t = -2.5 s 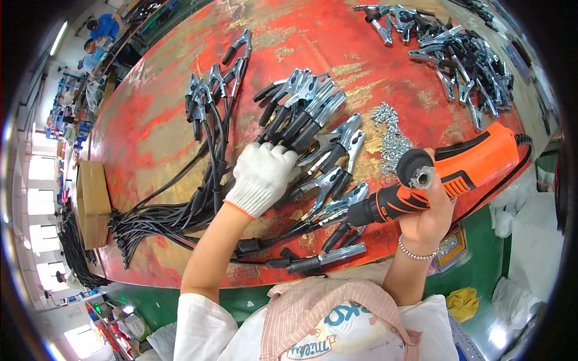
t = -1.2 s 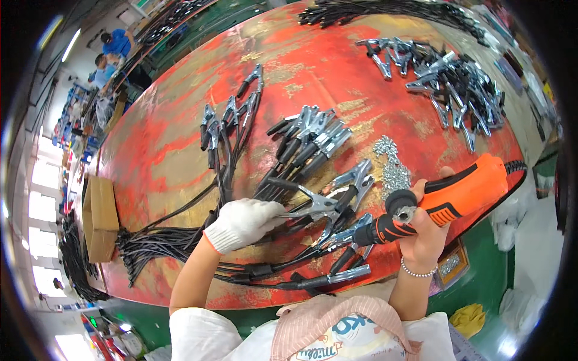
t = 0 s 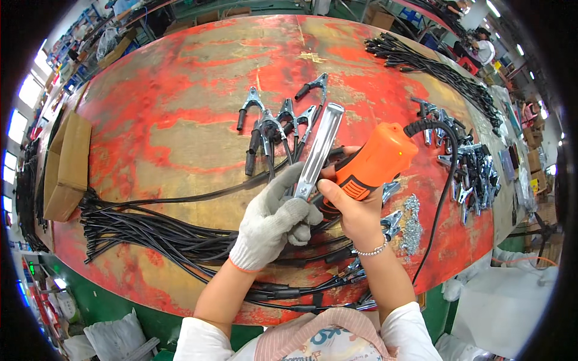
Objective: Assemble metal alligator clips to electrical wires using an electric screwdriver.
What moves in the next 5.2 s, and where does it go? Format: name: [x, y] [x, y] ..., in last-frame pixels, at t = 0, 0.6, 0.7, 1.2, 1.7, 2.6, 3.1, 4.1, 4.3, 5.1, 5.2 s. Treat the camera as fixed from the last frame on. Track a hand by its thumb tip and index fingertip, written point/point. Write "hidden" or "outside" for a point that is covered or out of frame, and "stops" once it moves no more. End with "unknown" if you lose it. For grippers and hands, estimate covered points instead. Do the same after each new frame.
orange electric screwdriver: [366, 170] [432, 217] [448, 249] [443, 259] [440, 251] [343, 189] [461, 220] [470, 246] [469, 244] [466, 238] [465, 237]
black round knob with metal socket: hidden [310, 186] [311, 181] [311, 177] [311, 174] [410, 192] [453, 202] [462, 236] [461, 234] [458, 230] [457, 229]
metal alligator clip on black cable: [321, 149] [334, 151] [332, 146] [332, 145] [327, 142] [277, 188] [290, 101] [302, 114] stops
metal alligator clip on black cable: hidden hidden hidden hidden hidden hidden hidden [362, 167] [359, 165] [363, 156] [348, 131]
left hand: [304, 202]/[303, 174] [326, 203]/[322, 172] [323, 197]/[319, 166] [324, 193]/[319, 163] [325, 189]/[316, 161] [293, 220]/[279, 193] [295, 130]/[289, 110] [339, 193]/[340, 176] [333, 191]/[330, 175] [350, 183]/[346, 174] [343, 170]/[337, 165]
right hand: [322, 184]/[343, 151] [407, 208]/[440, 177] [471, 268]/[508, 225] [469, 282]/[521, 249] [450, 243]/[512, 246] [299, 219]/[316, 180] [461, 213]/[473, 190] [469, 244]/[478, 227] [468, 242]/[476, 225] [466, 235]/[475, 219] [465, 235]/[474, 219]

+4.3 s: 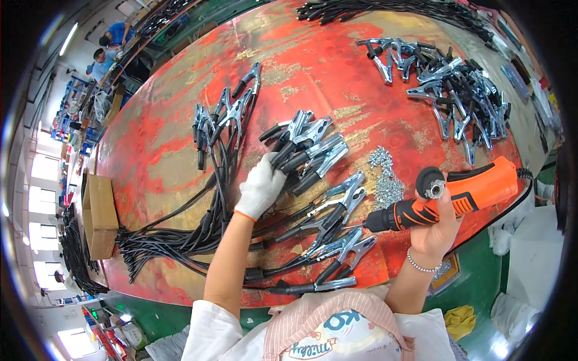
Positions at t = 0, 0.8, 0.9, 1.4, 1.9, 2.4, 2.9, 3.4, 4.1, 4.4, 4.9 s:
orange electric screwdriver: [449, 196] [441, 188] [438, 188] [298, 178] [290, 172] [351, 266] [333, 276] [324, 284] [274, 188] [336, 169] [393, 176]
black round knob with metal socket: [431, 184] [425, 178] [422, 178] [249, 194] [244, 192] [240, 190] [245, 186] [250, 186] [286, 172] [302, 166] [382, 164]
metal alligator clip on black cable: [305, 136] [283, 130] [248, 117] [227, 156] [246, 163] [253, 154] [260, 152] [265, 152] [261, 171] [159, 127] [202, 127]
left hand: [278, 172]/[275, 158] [263, 163]/[264, 155] [242, 156]/[243, 152] [227, 212]/[231, 184] [235, 228]/[242, 189] [250, 206]/[250, 172] [255, 208]/[252, 170] [261, 206]/[260, 175] [236, 220]/[216, 185] [188, 156]/[177, 148] [293, 179]/[284, 169]
right hand: [440, 194]/[459, 165] [434, 185]/[456, 157] [431, 185]/[453, 156] [260, 196]/[278, 155] [251, 199]/[265, 158] [343, 287]/[467, 251] [335, 320]/[465, 306] [303, 308]/[453, 319] [239, 214]/[255, 176] [307, 172]/[328, 144] [389, 174]/[400, 136]

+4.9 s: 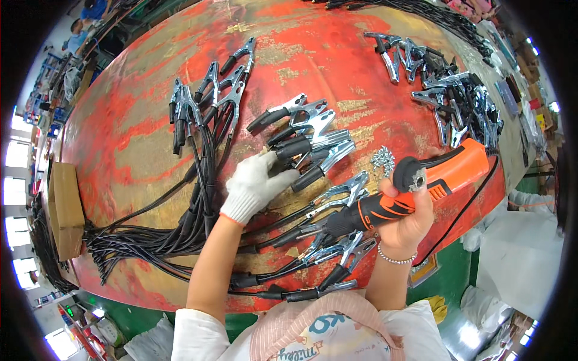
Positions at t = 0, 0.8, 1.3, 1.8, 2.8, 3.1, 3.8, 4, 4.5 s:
orange electric screwdriver: [420, 190] [384, 203] [355, 193] [434, 249] [416, 314] [417, 312] [361, 176] [418, 180] [435, 189]
black round knob with metal socket: [410, 175] [326, 203] [294, 200] [263, 196] [274, 185] [273, 182] [324, 170] [407, 159] [424, 173]
metal alligator clip on black cable: [323, 161] [276, 129] [291, 161] [278, 149] [298, 142] [298, 141] [213, 104] [163, 90] [174, 114]
left hand: [292, 175]/[279, 162] [261, 209]/[257, 193] [270, 244]/[264, 197] [282, 217]/[277, 180] [290, 207]/[287, 175] [289, 199]/[283, 171] [224, 180]/[193, 147] [178, 104]/[160, 94] [293, 175]/[297, 159]
right hand: [420, 189]/[428, 148] [341, 215]/[373, 167] [292, 215]/[321, 171] [393, 242]/[465, 189] [407, 350]/[508, 338] outside/[498, 353] [336, 175]/[355, 146] [419, 165]/[429, 142] [438, 178]/[446, 158]

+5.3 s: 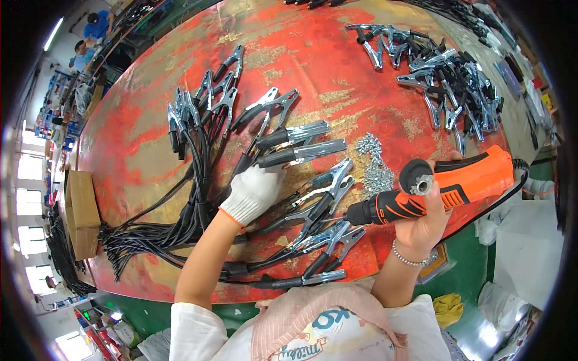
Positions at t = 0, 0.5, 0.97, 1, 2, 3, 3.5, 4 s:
orange electric screwdriver: [438, 190] [369, 164] [390, 192] [389, 194] [275, 164] [304, 280] [300, 279] [326, 272]
black round knob with metal socket: [416, 178] [308, 161] [327, 190] [325, 194] hidden [228, 186] [232, 185] [235, 176]
metal alligator clip on black cable: [307, 153] [293, 171] [313, 162] [311, 162] [220, 158] [234, 147] [240, 148] [252, 138]
left hand: [281, 175]/[277, 164] [283, 203]/[284, 183] [282, 201]/[283, 188] [281, 203]/[283, 189] [224, 220]/[230, 181] [236, 202]/[233, 169] [243, 201]/[236, 170] [245, 192]/[239, 166]
right hand: [426, 188]/[448, 151] [320, 168]/[349, 136] [335, 199]/[374, 158] [333, 203]/[373, 159] [233, 192]/[253, 140] [290, 333]/[454, 333] [278, 319]/[436, 343] outside/[412, 360]

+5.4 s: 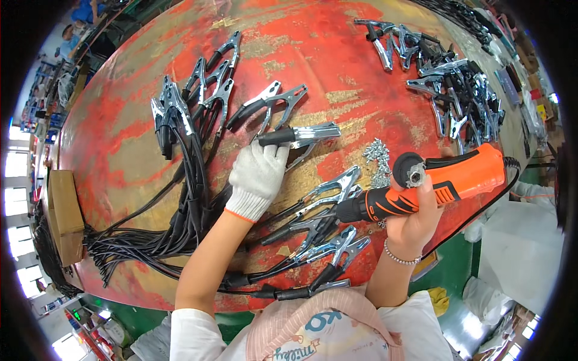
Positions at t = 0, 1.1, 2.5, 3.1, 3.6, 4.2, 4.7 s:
orange electric screwdriver: [429, 187] [372, 180] [298, 174] [294, 176] [386, 340] [388, 360] [396, 320]
black round knob with metal socket: [410, 171] [311, 196] hidden hidden [236, 188] hidden hidden
metal alligator clip on black cable: [304, 134] [290, 161] [217, 161] [229, 157] [246, 146] [227, 143] [248, 137]
left hand: [280, 153]/[272, 143] [277, 199]/[271, 188] [219, 239]/[220, 191] [231, 236]/[242, 186] [250, 212]/[250, 169] [246, 193]/[229, 160] [256, 191]/[249, 159]
right hand: [423, 182]/[439, 149] [322, 209]/[335, 176] [245, 202]/[265, 159] [246, 202]/[268, 149] unknown

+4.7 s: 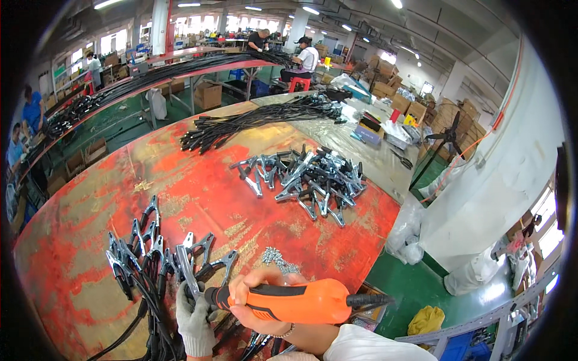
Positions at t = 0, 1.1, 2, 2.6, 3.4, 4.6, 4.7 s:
orange electric screwdriver: [284, 302] [270, 259] [278, 260] [286, 259] [266, 268] [287, 305] [280, 306]
black round knob with metal socket: hidden [255, 261] [257, 271] [263, 270] [234, 288] [183, 301] [185, 299]
metal alligator clip on black cable: [186, 269] [104, 238] [112, 260] stops
metal alligator clip on black cable: [202, 246] [202, 246] [203, 246] [204, 244] [189, 262] [175, 274] [179, 274]
left hand: [202, 298]/[191, 282] [123, 256]/[110, 251] [200, 280]/[199, 268] [194, 276]/[195, 264] [193, 300]/[192, 299] [196, 308]/[185, 288] [196, 307]/[187, 289]
right hand: [235, 309]/[283, 279] [264, 257]/[261, 248] [263, 269]/[270, 240] [269, 267]/[277, 239] [241, 285]/[250, 255] [295, 317]/[341, 264] [293, 323]/[341, 271]

